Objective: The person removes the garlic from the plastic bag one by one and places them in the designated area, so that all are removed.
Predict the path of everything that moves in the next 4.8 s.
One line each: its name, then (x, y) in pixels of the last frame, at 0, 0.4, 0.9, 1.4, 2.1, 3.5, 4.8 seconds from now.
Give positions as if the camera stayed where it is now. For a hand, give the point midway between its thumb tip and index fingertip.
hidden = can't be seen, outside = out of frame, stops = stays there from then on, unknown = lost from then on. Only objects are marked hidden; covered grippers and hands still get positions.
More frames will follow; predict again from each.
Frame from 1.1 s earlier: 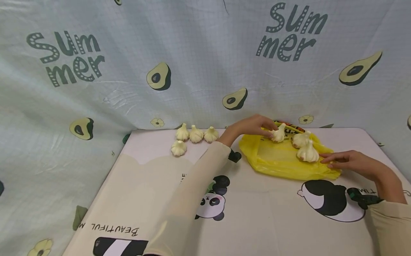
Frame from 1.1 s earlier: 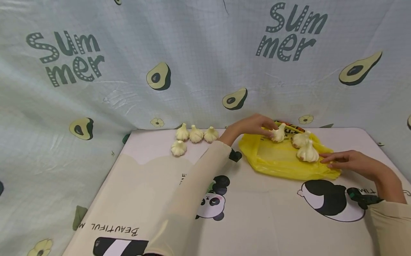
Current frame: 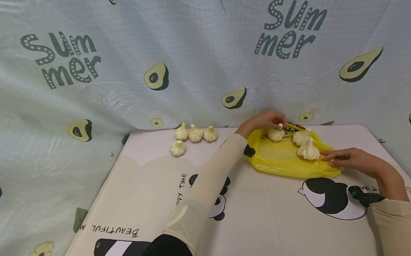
white garlic bulb: (276, 134) (275, 134) (276, 136) (277, 140) (270, 147) (251, 154) (230, 153)
left hand: (282, 128) (281, 130) (280, 132) (282, 135) (274, 142) (254, 149) (233, 148)

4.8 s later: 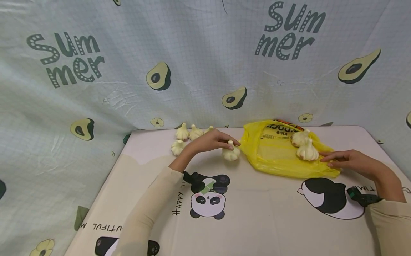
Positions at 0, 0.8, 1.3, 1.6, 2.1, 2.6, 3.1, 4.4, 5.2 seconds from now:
white garlic bulb: (231, 152) (221, 152) (216, 152) (212, 152) (203, 153) (196, 150) stops
left hand: (234, 147) (224, 146) (218, 147) (213, 148) (204, 148) (197, 146) (196, 146) (212, 139) (250, 141)

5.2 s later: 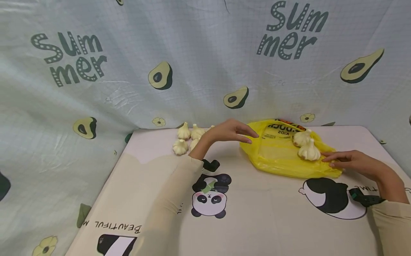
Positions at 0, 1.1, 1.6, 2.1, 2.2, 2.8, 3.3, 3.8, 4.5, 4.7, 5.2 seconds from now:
white garlic bulb: (302, 139) (302, 139) (301, 139) (301, 139) (301, 139) (300, 139) (298, 138) (292, 134) (272, 138) (270, 140) (267, 142)
left hand: (252, 140) (298, 131) (305, 131) (306, 133) (306, 133) (307, 133) (301, 133) (297, 127) (276, 131) (274, 134) (270, 137)

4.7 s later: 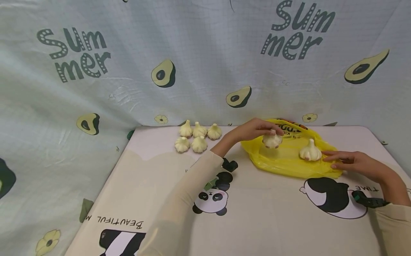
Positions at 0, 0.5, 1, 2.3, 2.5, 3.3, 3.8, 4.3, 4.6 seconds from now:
white garlic bulb: (272, 140) (269, 142) (264, 144) (240, 145) (237, 146) (227, 147) (222, 146) stops
left hand: (276, 134) (273, 137) (268, 139) (243, 139) (239, 139) (229, 141) (223, 141) stops

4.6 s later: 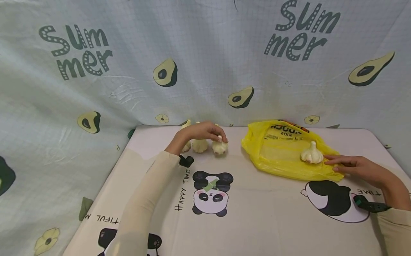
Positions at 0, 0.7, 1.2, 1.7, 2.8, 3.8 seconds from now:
left hand: (221, 142) (219, 144) (218, 145) (226, 140) (286, 146) (308, 142)

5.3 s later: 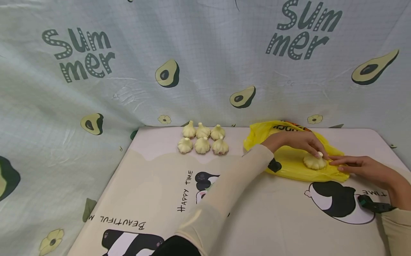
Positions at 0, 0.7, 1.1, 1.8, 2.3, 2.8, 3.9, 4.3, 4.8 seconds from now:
large white garlic bulb: (315, 161) (308, 160) (303, 162) (301, 163) (289, 160) (277, 158) (260, 155) (250, 156) (237, 158)
left hand: (320, 158) (314, 155) (308, 156) (305, 158) (293, 154) (281, 152) (263, 150) (252, 150) (238, 153)

